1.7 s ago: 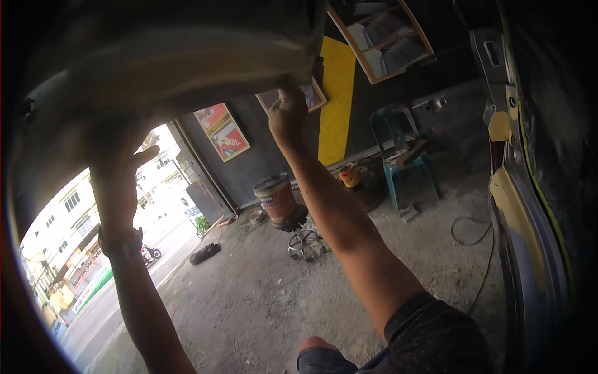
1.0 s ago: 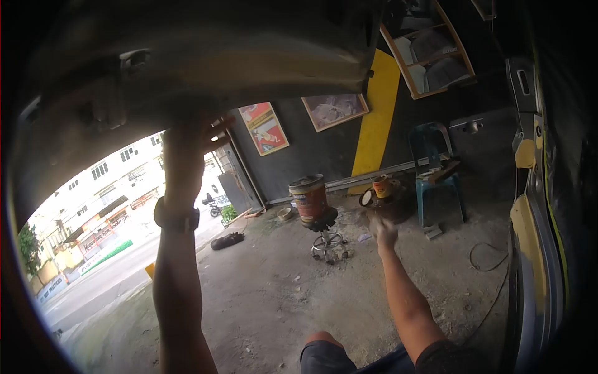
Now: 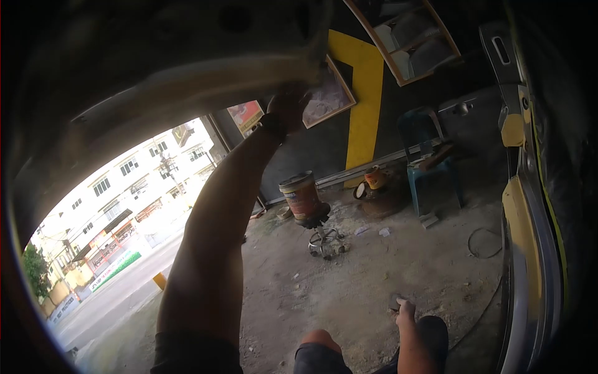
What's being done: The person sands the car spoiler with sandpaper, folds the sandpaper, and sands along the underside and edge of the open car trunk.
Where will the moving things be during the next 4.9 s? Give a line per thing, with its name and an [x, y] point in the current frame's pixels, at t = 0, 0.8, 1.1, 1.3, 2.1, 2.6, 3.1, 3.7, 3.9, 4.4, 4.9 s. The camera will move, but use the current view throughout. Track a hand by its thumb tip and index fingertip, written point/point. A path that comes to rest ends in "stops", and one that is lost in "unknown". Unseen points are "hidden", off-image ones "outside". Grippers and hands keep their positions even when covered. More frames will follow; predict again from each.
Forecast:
small folded piece of sandpaper: [397, 302] [402, 300] [402, 300] [406, 298] [402, 302] [382, 316] [389, 319] [381, 300] [378, 306] [382, 317] [382, 316]
left hand: [293, 113]/[308, 91] [311, 91]/[326, 67] [286, 88]/[309, 68] [232, 105]/[241, 72] [391, 273]/[392, 262] [376, 316]/[379, 319] [382, 315]/[386, 318] [378, 300]/[379, 302] [377, 305]/[380, 306] [379, 309]/[382, 314] [381, 311]/[383, 315]
right hand: [400, 297]/[400, 297] [406, 296]/[405, 296] [406, 296]/[404, 296] [411, 294]/[409, 294] [402, 299]/[400, 299] [381, 317]/[385, 313] [396, 310]/[395, 312] [388, 301]/[391, 294] [383, 313]/[384, 305] [379, 317]/[386, 318] [379, 317]/[378, 317]

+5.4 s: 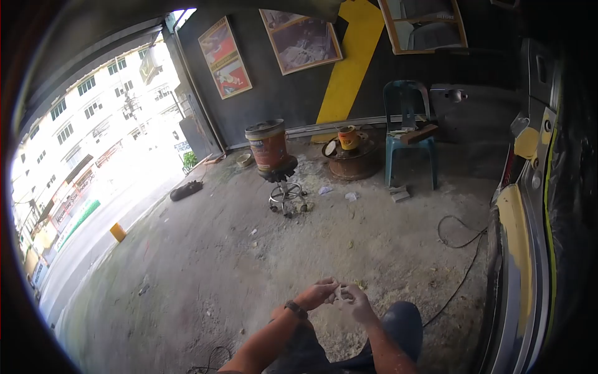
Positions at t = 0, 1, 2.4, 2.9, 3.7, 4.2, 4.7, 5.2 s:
small folded piece of sandpaper: [342, 294] [324, 111] [325, 12] [322, 10] [315, 61] [308, 107] [327, 126] [301, 144]
left hand: [337, 284]/[340, 288] [149, 38]/[158, 10] [143, 12]/outside [142, 15]/outside [144, 17]/outside [299, 118]/[300, 115] [298, 128]/[302, 115] [295, 140]/[294, 134]
right hand: [338, 301]/[340, 291] [324, 112]/[320, 111] [308, 19]/[321, 13] [308, 20]/[317, 12] [322, 70]/[317, 61] [317, 115]/[318, 116] [336, 128]/[331, 128] [306, 142]/[303, 136]

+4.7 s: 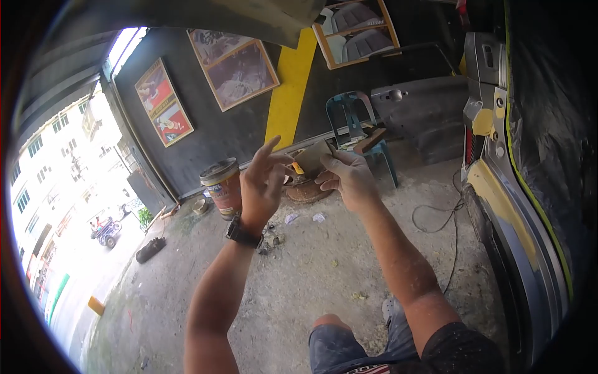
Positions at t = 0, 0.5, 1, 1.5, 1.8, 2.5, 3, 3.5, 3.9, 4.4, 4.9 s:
small folded piece of sandpaper: [314, 157] [297, 182] [297, 91] [283, 35] [282, 33] [280, 32] [281, 34] [271, 103] [287, 120] [299, 101] [295, 35]
left hand: [288, 165]/[290, 151] [290, 178]/[287, 172] [209, 106]/[207, 92] [161, 22]/[174, 11] [158, 24]/[176, 17] [157, 13]/[170, 12] [155, 21]/[168, 16] [155, 23]/[175, 12] [155, 25]/[173, 17] [154, 13]/[170, 14] [159, 21]/[173, 15]
right hand: [325, 157]/[317, 158] [304, 179]/[296, 173] [302, 84]/[292, 93] [268, 47]/[280, 40] [273, 45]/[280, 39] [272, 45]/[280, 42] [269, 46]/[279, 42] [292, 122]/[274, 97] [310, 144]/[288, 122] [315, 104]/[306, 101] [290, 35]/[289, 38]

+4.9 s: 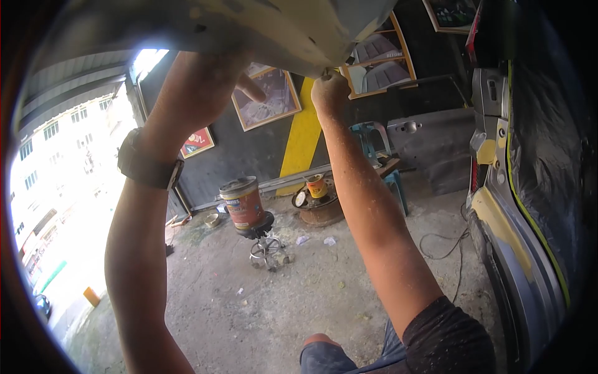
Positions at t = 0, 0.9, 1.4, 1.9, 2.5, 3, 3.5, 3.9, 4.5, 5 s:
small folded piece of sandpaper: [328, 73] [320, 241] [327, 249] [325, 254] [342, 107] [333, 72] [321, 69] [323, 71] [323, 71] [342, 71]
left hand: [250, 57]/[256, 53] [323, 220]/[326, 211] [317, 223]/[331, 226] [321, 234]/[329, 233] [250, 82]/[238, 60] [239, 49]/[241, 36] [245, 40]/[248, 45] [251, 43]/[253, 40] [234, 41]/[244, 43] [248, 39]/[254, 47]
right hand: [324, 73]/[323, 75] [337, 234]/[317, 211] [339, 244]/[320, 227] [337, 248]/[322, 232] [346, 115]/[346, 115] [323, 84]/[330, 78] [314, 80]/[321, 80] [320, 79]/[323, 75] [316, 80]/[318, 76] [335, 87]/[337, 85]

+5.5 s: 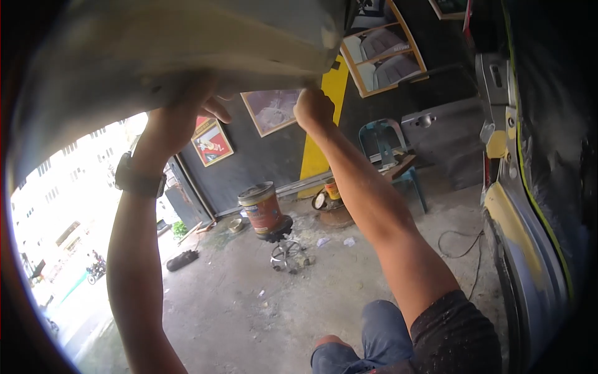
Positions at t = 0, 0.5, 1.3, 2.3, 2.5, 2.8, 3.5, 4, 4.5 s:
left hand: [209, 78]/[221, 84] [213, 74]/[229, 83] [213, 74]/[226, 84] [220, 74]/[229, 87] [216, 75]/[227, 88] [218, 76]/[226, 89] [217, 79]/[229, 89] [211, 83]/[225, 92] [208, 87]/[217, 94]
right hand: [302, 96]/[307, 90] [292, 85]/[300, 66] [280, 82]/[303, 60] [290, 80]/[299, 61] [276, 91]/[284, 71] [285, 92]/[289, 71] [284, 83]/[298, 64] [280, 87]/[288, 70] [283, 82]/[291, 64]

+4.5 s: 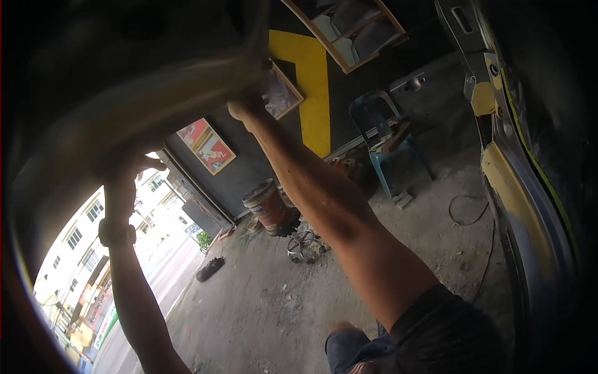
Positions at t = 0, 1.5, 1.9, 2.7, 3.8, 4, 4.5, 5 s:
small folded piece of sandpaper: hidden hidden [236, 97] [238, 96] [263, 93] [257, 102] [260, 99] [281, 90]
right hand: [223, 98]/[228, 76] [220, 99]/[229, 76] [227, 88]/[236, 71] [215, 95]/[234, 71] [254, 105]/[258, 80] [253, 107]/[261, 84] [249, 105]/[252, 98] [286, 94]/[281, 89]

